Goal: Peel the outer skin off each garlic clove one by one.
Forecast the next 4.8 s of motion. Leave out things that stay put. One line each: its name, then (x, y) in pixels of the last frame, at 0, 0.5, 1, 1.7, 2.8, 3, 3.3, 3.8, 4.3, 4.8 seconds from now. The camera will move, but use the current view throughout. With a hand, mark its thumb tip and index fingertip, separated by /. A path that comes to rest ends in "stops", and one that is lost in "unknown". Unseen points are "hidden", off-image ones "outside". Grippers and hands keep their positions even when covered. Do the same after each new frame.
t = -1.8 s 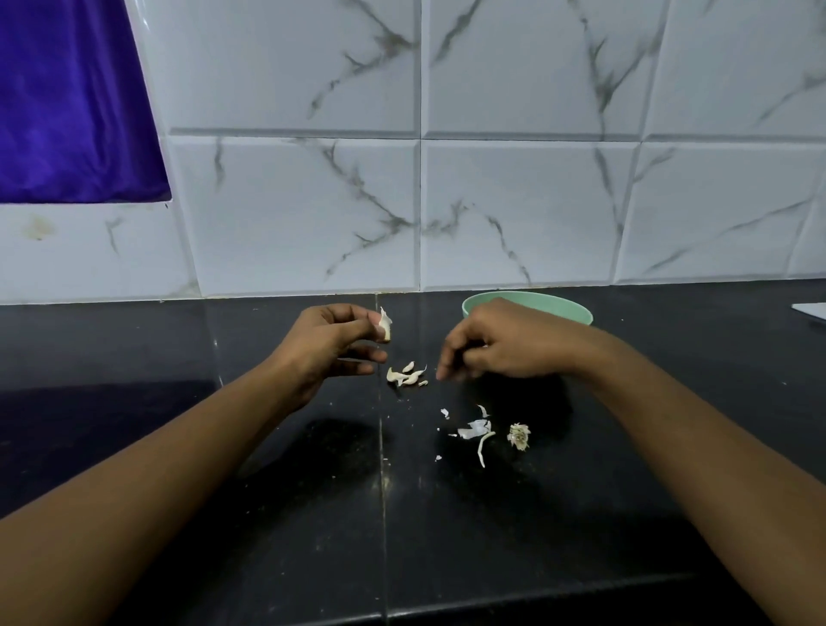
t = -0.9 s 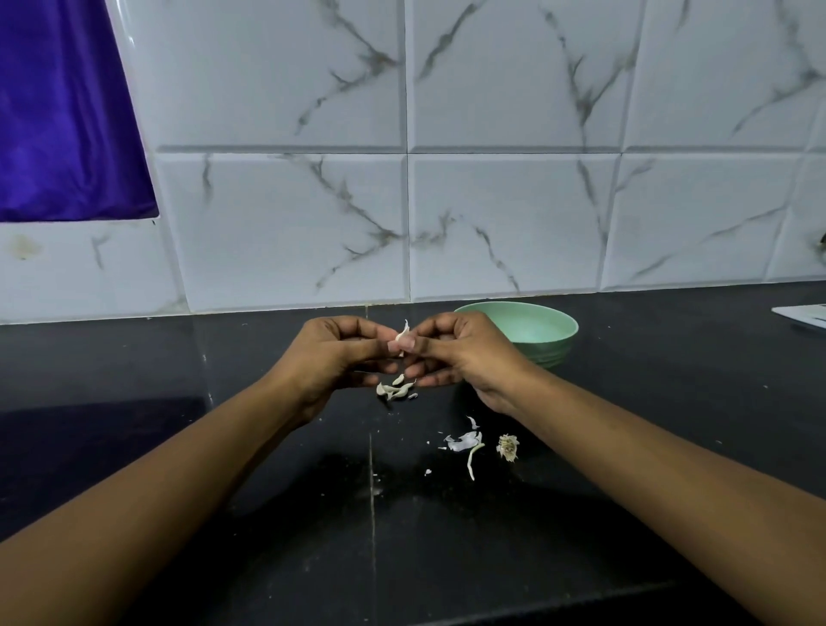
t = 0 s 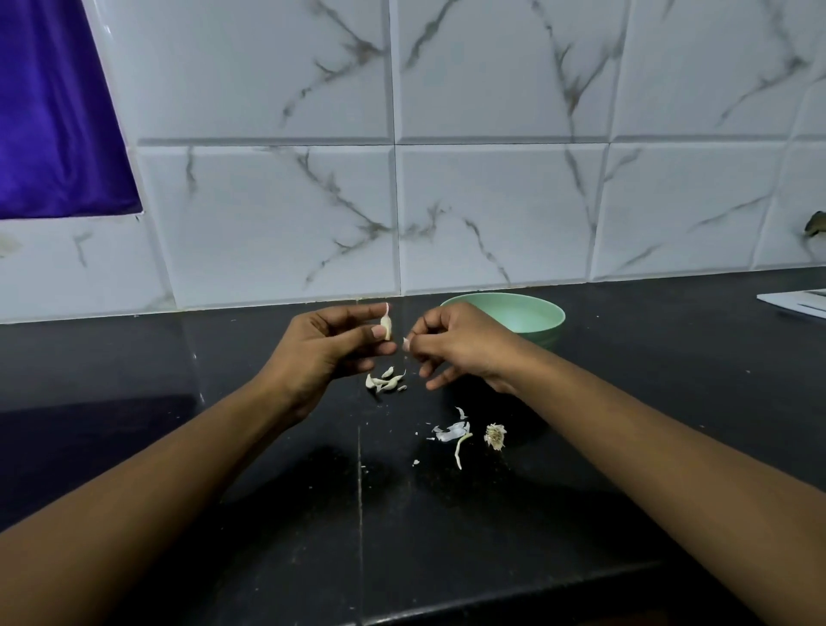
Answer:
garlic clove: (386, 327) (389, 340) (401, 334) (409, 333) (396, 324) (396, 325) (391, 323) (397, 324) (394, 348) (393, 348)
left hand: (384, 329)/(393, 307) (385, 337)/(398, 332) (397, 340)/(399, 338) (424, 375)/(407, 390) (395, 328)/(398, 335) (394, 328)/(399, 338) (390, 327)/(392, 333) (394, 330)/(401, 320) (399, 341)/(397, 351) (395, 339)/(391, 351)
right hand: (402, 344)/(404, 348) (440, 402)/(456, 382) (388, 324)/(389, 321) (401, 320)/(407, 318) (391, 318)/(394, 317) (394, 317)/(395, 317) (391, 319)/(390, 317) (391, 330)/(390, 326) (391, 355)/(398, 353) (387, 354)/(398, 352)

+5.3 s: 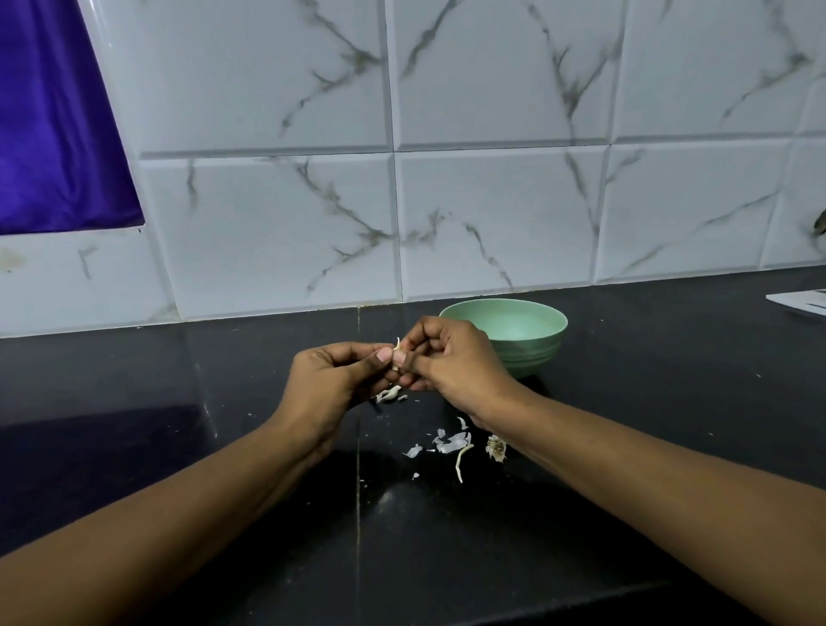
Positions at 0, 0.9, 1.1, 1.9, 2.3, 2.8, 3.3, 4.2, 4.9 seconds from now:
garlic clove: (396, 354) (388, 340) (391, 343) (401, 354) (394, 352) (402, 354) (415, 367) (391, 357) (390, 356)
thin garlic clove: hidden hidden hidden hidden hidden (381, 368) (358, 382) (360, 390) (360, 390)
left hand: (390, 353)/(396, 349) (394, 347)/(389, 347) (396, 352)/(395, 351) (405, 365)/(405, 364) (383, 357)/(399, 359) (376, 366)/(388, 372) (360, 386)/(354, 385) (389, 357)/(389, 355) (390, 360)/(392, 354)
right hand: (389, 357)/(400, 356) (392, 334)/(397, 340) (393, 343)/(391, 344) (399, 360)/(398, 356) (394, 356)/(393, 350) (396, 355)/(392, 346) (413, 371)/(410, 362) (386, 359)/(394, 357) (390, 354)/(398, 357)

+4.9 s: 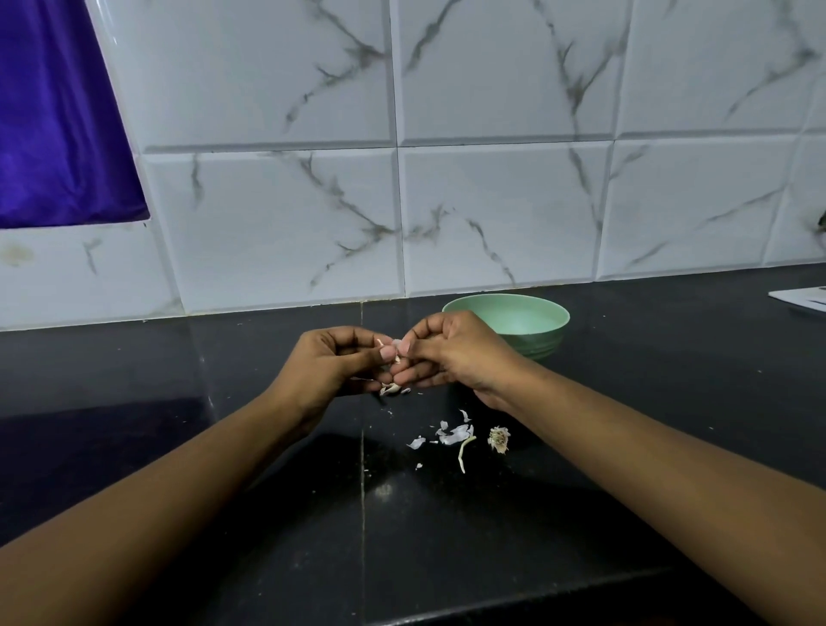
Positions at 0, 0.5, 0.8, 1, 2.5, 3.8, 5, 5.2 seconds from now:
garlic clove: (394, 350) (360, 350) (359, 350) (360, 350) (366, 398) hidden (369, 395) (366, 398)
left hand: (394, 354)/(395, 347) (356, 348)/(361, 338) (356, 348)/(361, 339) (356, 347)/(361, 337) (395, 367)/(395, 371) (384, 356)/(398, 364) (394, 371)/(371, 383) (377, 380)/(374, 375)
right hand: (394, 348)/(402, 350) (451, 371)/(418, 382) (448, 379)/(416, 402) (420, 393)/(379, 404) (399, 363)/(398, 365) (398, 357)/(392, 351) (458, 391)/(444, 404) (443, 390)/(429, 395)

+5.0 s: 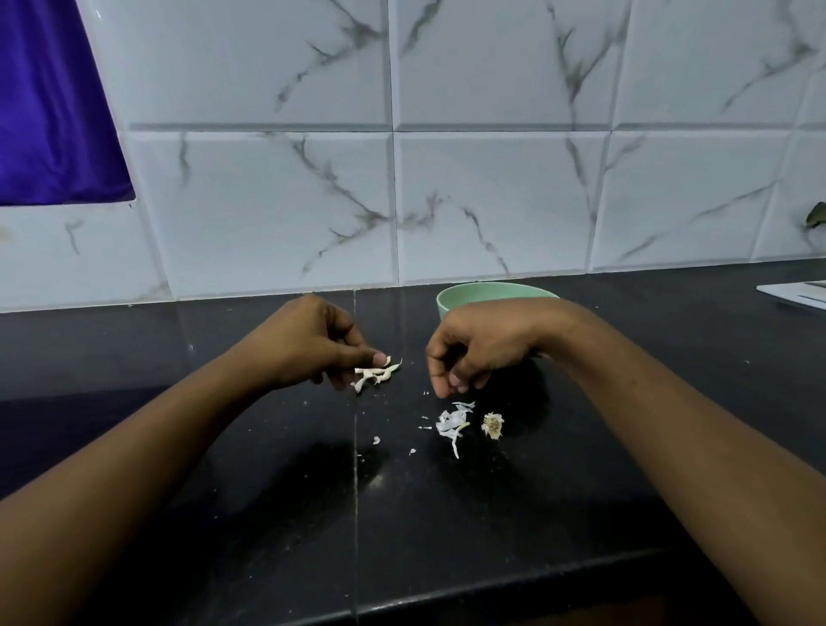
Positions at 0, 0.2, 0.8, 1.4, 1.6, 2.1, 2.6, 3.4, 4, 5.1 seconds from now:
garlic clove: (363, 381) (360, 383) (362, 383) (365, 383) (374, 369) (411, 343) (415, 330) (422, 353) (409, 379) (396, 384)
left hand: (389, 357)/(365, 368) (371, 366)/(368, 360) (366, 387)/(351, 382) (355, 385)/(352, 389) (369, 376)/(364, 385) (398, 387)/(389, 394) (411, 363)/(404, 357) (386, 410)/(412, 410) (368, 426)/(369, 421) (360, 415)/(353, 407)
right hand: (452, 377)/(439, 390) (438, 376)/(423, 381) (439, 360)/(404, 378) (393, 359)/(373, 353) (375, 378)/(363, 361) (409, 329)/(396, 330) (413, 325)/(398, 313) (422, 344)/(414, 341) (414, 374)/(402, 367) (393, 374)/(382, 375)

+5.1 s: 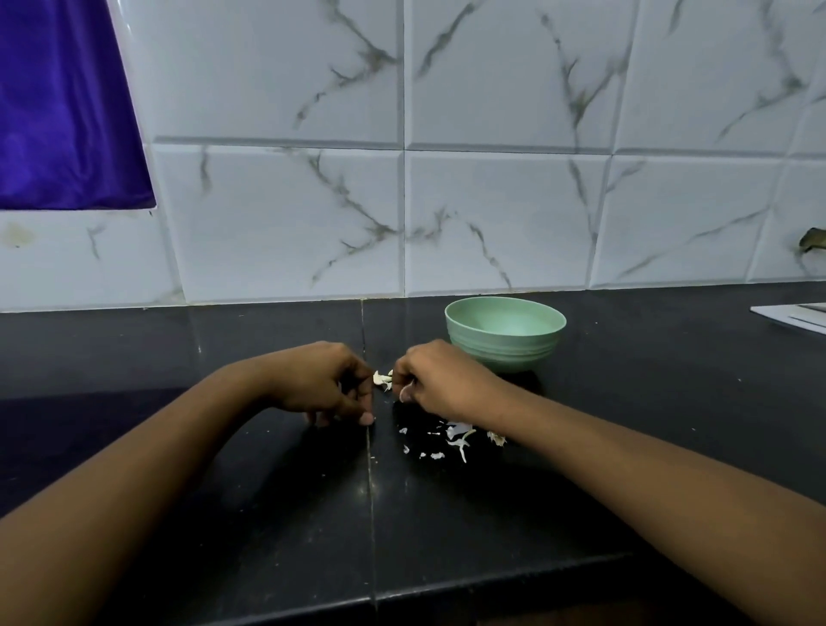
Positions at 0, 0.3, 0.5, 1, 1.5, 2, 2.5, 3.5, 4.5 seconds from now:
garlic clove: (405, 391) (400, 390) (404, 384) (402, 314) (398, 313) (401, 312) stops
left hand: (372, 420)/(365, 412) (373, 420)/(366, 412) (374, 416)/(367, 407) (403, 329)/(403, 309) (396, 321)/(396, 312) (400, 318)/(400, 310) (400, 323)/(398, 314) (403, 326)/(397, 312) (404, 320)/(404, 314)
right hand: (403, 382)/(393, 383) (402, 384)/(392, 383) (400, 380)/(393, 380) (403, 322)/(403, 308) (396, 315)/(398, 318) (404, 312)/(401, 318) (405, 316)/(403, 317) (413, 322)/(419, 309) (410, 303)/(410, 313)

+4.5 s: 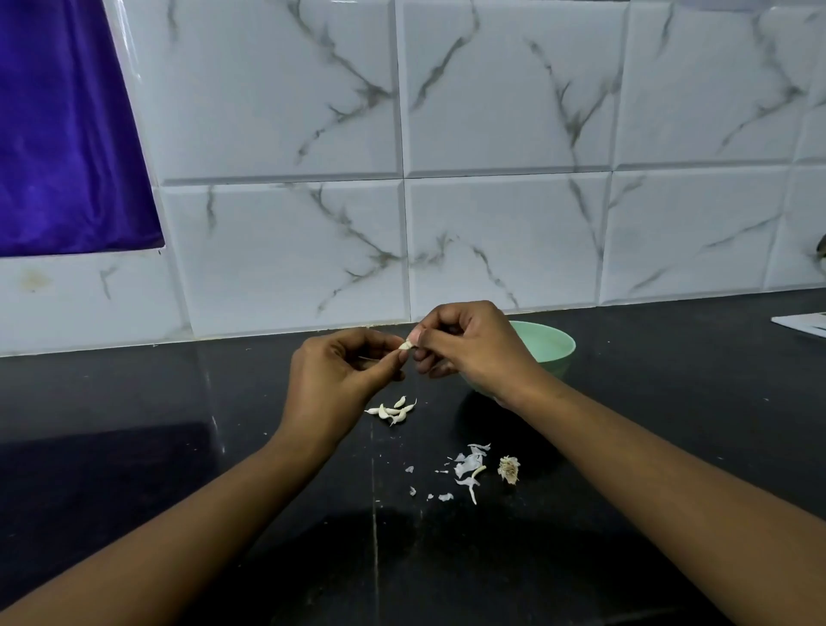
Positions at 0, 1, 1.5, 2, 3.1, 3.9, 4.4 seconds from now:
garlic clove: (407, 345) (402, 349) (412, 369) (406, 360) (412, 356) (404, 361) (404, 350)
left hand: (405, 353)/(405, 348) (402, 358)/(411, 355) (414, 384)/(426, 369) (409, 367)/(413, 351) (405, 363)/(398, 337) (396, 358)/(400, 363) (399, 352)/(410, 361)
right hand: (411, 336)/(411, 346) (410, 358)/(412, 365) (467, 394)/(454, 408) (411, 364)/(402, 351) (414, 357)/(405, 350) (401, 364)/(399, 354) (403, 353)/(405, 343)

